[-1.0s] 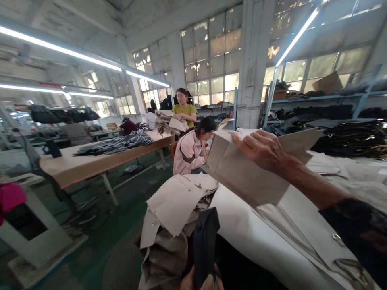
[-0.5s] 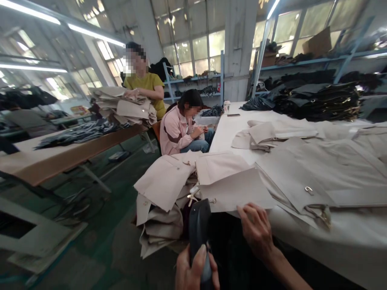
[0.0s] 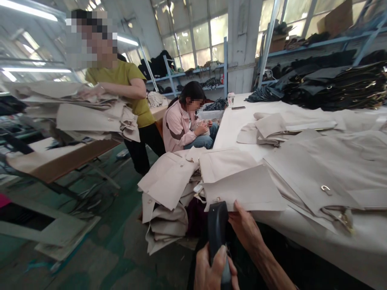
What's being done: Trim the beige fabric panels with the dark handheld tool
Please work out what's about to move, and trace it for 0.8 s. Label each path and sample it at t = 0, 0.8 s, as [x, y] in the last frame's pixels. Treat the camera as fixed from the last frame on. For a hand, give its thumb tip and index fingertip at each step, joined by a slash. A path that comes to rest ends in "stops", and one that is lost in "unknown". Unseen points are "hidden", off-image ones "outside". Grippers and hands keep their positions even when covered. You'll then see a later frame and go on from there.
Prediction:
dark handheld trimmer: [206, 239] [210, 231]

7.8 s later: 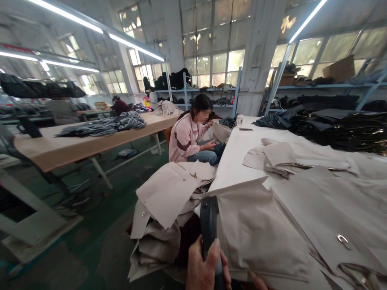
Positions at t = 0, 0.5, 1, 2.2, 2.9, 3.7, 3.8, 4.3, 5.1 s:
dark handheld trimmer: [210, 232] [217, 217] [209, 222] [191, 261] [205, 246] [263, 240] [265, 241] [279, 245] [269, 246]
beige fabric panel with flap: hidden hidden [253, 230] [256, 246] [259, 245] [253, 238] [253, 237] [254, 237] [254, 241]
left hand: [220, 234]/[221, 253] [226, 212]/[228, 228] [217, 220]/[221, 239] [201, 260]/[203, 285] [214, 233]/[217, 252] [280, 245]/[279, 270] [280, 245]/[280, 271] [296, 253]/[297, 280] [285, 256]/[286, 282]

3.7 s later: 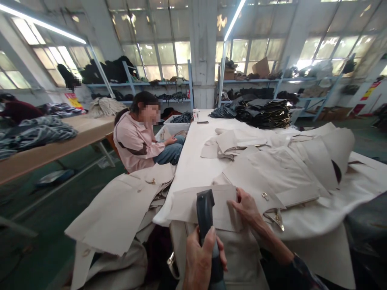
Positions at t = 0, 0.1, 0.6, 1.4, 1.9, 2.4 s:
dark handheld trimmer: [206, 224] [208, 224] [218, 223] [211, 227] [199, 235] [194, 242]
beige fabric panel with flap: [209, 222] [207, 221] [202, 223] [200, 226] [209, 227] [206, 223]
left hand: [217, 223]/[219, 242] [217, 223]/[220, 243] [227, 224]/[231, 244] [220, 230]/[224, 249] [208, 231]/[211, 248] [205, 247]/[207, 264]
right hand: [230, 200]/[230, 193] [228, 199]/[226, 197] [228, 204]/[227, 208] [223, 203]/[220, 204] [239, 238]/[239, 244] [231, 229]/[228, 231]

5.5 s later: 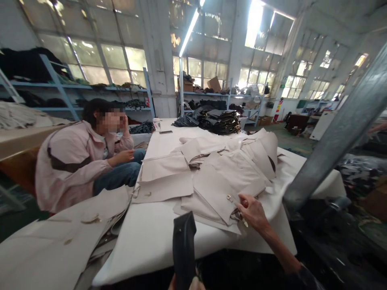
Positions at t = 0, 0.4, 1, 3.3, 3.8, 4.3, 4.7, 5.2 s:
dark handheld trimmer: hidden hidden [230, 205] hidden [262, 202] [256, 201] [207, 213] [186, 240]
beige fabric panel with gold clasp: [225, 184] [234, 180] [243, 175] [231, 180] [231, 182] [229, 183] [230, 180] [221, 181]
right hand: [238, 204]/[236, 199] [241, 205]/[234, 201] [243, 204]/[237, 206] [251, 187]/[255, 192] [255, 194]/[256, 198] [254, 194]/[256, 203] [252, 191]/[256, 199] [236, 198]/[231, 197]

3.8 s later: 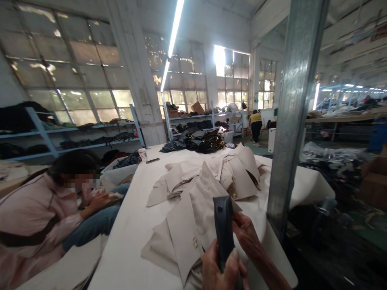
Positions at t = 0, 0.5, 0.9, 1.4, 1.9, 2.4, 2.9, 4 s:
dark handheld trimmer: [224, 232] [219, 233] [166, 262] outside outside [182, 281] [200, 276] outside
beige fabric panel with gold clasp: [197, 213] [197, 214] [206, 207] [198, 209] [195, 213] [200, 210] stops
left hand: [238, 242]/[237, 252] [231, 241]/[234, 256] [180, 264]/[185, 281] outside outside [195, 281]/outside [210, 277]/outside outside
right hand: [227, 220]/[229, 224] [227, 220]/[231, 229] [230, 214]/[235, 223] [214, 227]/[210, 226] [204, 242]/[209, 254] [208, 241]/[213, 251] [211, 237]/[214, 248] [217, 237]/[205, 229]

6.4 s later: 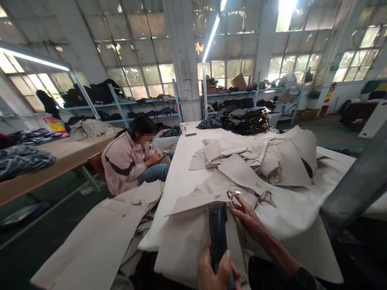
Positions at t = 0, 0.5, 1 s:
dark handheld trimmer: [218, 238] [211, 219] [225, 235]
left hand: [232, 244]/[230, 262] [222, 219]/[225, 237] [239, 242]/[239, 258]

